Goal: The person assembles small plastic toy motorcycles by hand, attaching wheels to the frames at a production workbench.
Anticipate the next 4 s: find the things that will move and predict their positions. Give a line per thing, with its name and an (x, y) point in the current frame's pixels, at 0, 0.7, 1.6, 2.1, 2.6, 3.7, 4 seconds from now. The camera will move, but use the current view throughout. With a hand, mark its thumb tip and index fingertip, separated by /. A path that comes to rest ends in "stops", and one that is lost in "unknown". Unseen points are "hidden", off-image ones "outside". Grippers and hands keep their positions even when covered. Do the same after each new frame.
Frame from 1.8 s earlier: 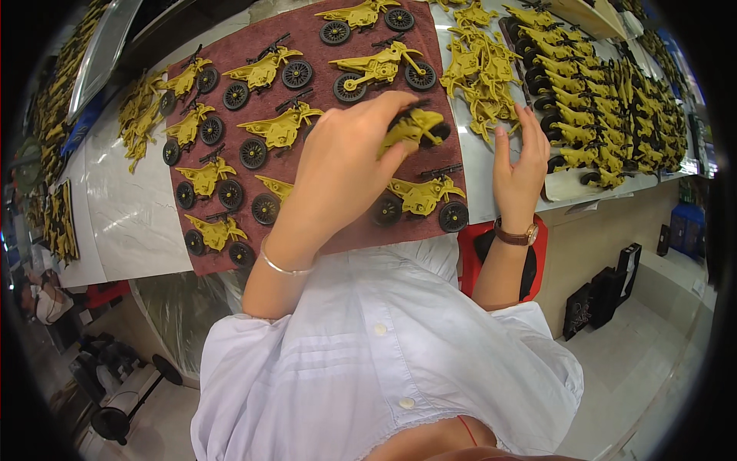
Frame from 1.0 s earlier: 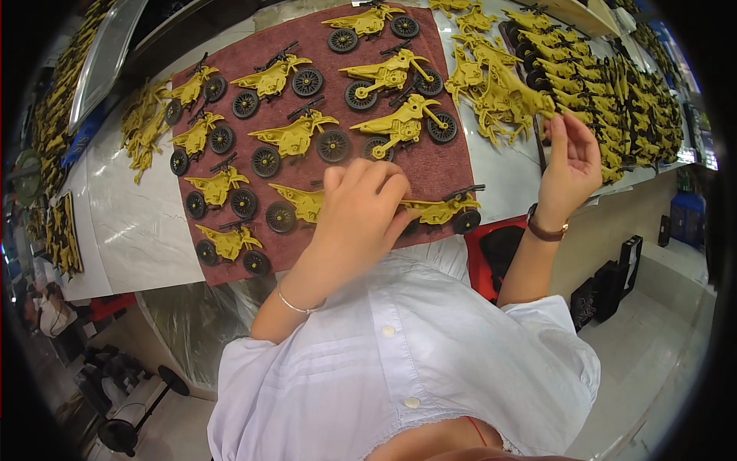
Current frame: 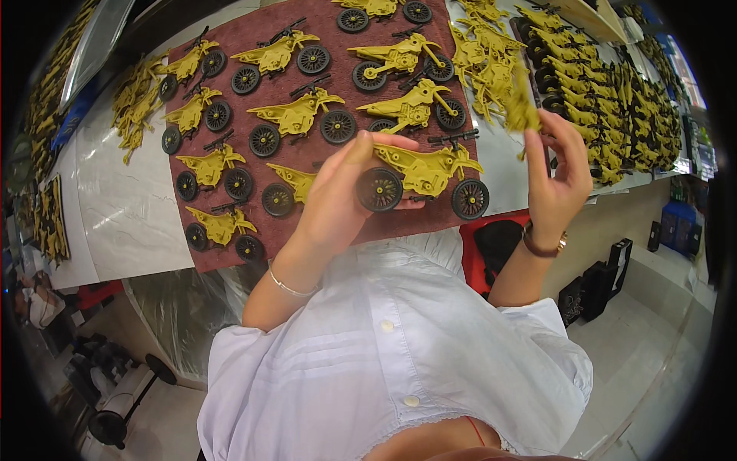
yellow toy motorcycle: (426, 171) (414, 171) (429, 159) (434, 149) (430, 156) stops
yellow plastic motorcycle body half: (521, 101) (415, 165) (431, 152) (440, 144) (437, 151) (441, 153) (441, 155)
left hand: (362, 131)/(414, 144) (355, 133)/(406, 141) (399, 173)/(405, 132) (398, 179)/(402, 168) (400, 186)/(399, 175) (400, 188)/(397, 179) (404, 190)/(399, 182)
right hand: (531, 130)/(545, 115) (455, 181)/(450, 157) (460, 177)/(462, 138) (431, 179)/(431, 138) (423, 183)/(431, 146) (424, 182)/(420, 148) (423, 185)/(419, 154)

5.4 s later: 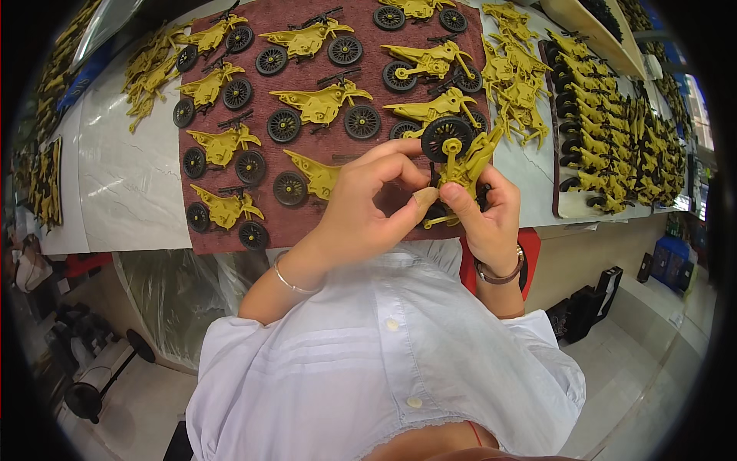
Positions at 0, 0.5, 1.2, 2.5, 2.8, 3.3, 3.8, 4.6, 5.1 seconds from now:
yellow toy motorcycle: (463, 168) (458, 180) (440, 198) (456, 179) (450, 183) (437, 198) (436, 204) (430, 192) (425, 183)
left hand: (427, 199)/(418, 191) (428, 209)/(425, 183) (450, 218)/(451, 183) (446, 206)/(453, 181) (447, 212)/(451, 161) (433, 198)/(447, 173) (426, 192)/(445, 172) (434, 210)/(436, 177) (429, 185)/(432, 156)
right hand: (444, 192)/(442, 165) (438, 201)/(441, 167) (426, 215)/(426, 181) (505, 181)/(486, 152) (533, 148)/(529, 124) (518, 135)/(537, 118) (485, 207)/(497, 165) (467, 195)/(476, 183) (431, 210)/(452, 172)

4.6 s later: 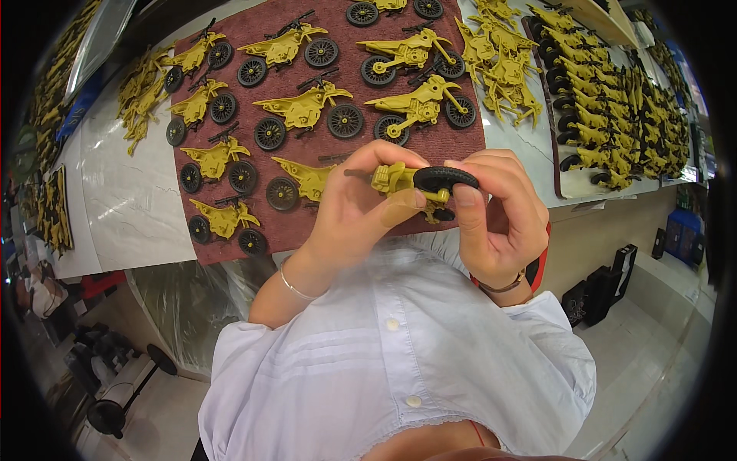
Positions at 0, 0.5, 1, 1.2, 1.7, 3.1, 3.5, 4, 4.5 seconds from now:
yellow toy motorcycle: (415, 184) (411, 175) (464, 178) (428, 181) stops
yellow toy motorcycle: (391, 3) (391, 3) (391, 3) (391, 3) (391, 3) (396, 129) (382, 167) (391, 175) (399, 172)
yellow plastic motorcycle body half: hidden hidden (515, 96) (515, 96) (541, 96) (433, 101) (373, 158) (383, 169) (393, 169)
left hand: (419, 202)/(419, 168) (413, 177)/(415, 147) (468, 199)/(465, 152) (450, 155)/(450, 117) (345, 2)/outside (304, 93)/(347, 88) (296, 153)/(334, 138) (305, 155)/(358, 143) (367, 176)/(376, 148)
right hand: (453, 183)/(459, 170) (420, 202)/(437, 161) (530, 117)/(540, 103) (524, 109)/(536, 99) (545, 118)/(552, 112) (492, 134)/(507, 103) (429, 165)/(426, 134) (431, 173)/(427, 146) (438, 173)/(461, 128)

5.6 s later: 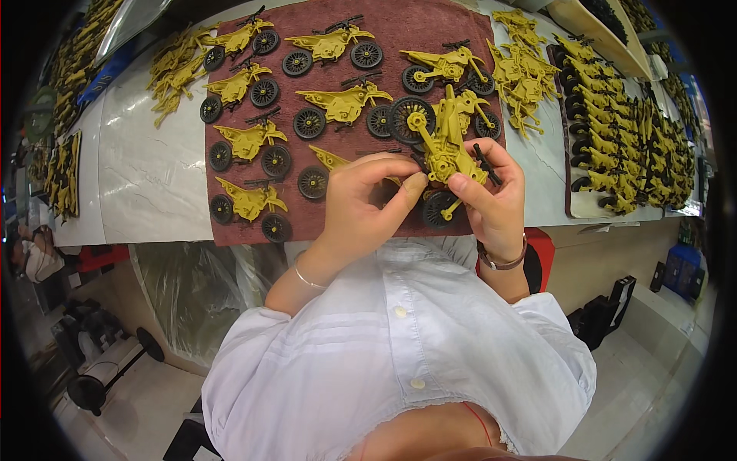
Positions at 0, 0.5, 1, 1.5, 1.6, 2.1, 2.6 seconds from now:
yellow toy motorcycle: (447, 154) (445, 158) (438, 158) (443, 160) (445, 161) (472, 185) (460, 175)
yellow plastic motorcycle body half: (450, 150) (448, 153) (443, 152) (449, 154) (451, 156) (481, 191) (469, 179)
left hand: (414, 184)/(416, 178) (415, 184)/(417, 180) (406, 175)/(406, 173) (415, 189)/(410, 180) (415, 190)/(411, 179) (430, 200)/(430, 176) (438, 197)/(428, 160)
right hand: (450, 183)/(456, 151) (442, 181)/(457, 161) (432, 183)/(452, 163) (436, 188)/(458, 160) (438, 188)/(459, 157) (445, 206)/(452, 167) (443, 190)/(442, 172)

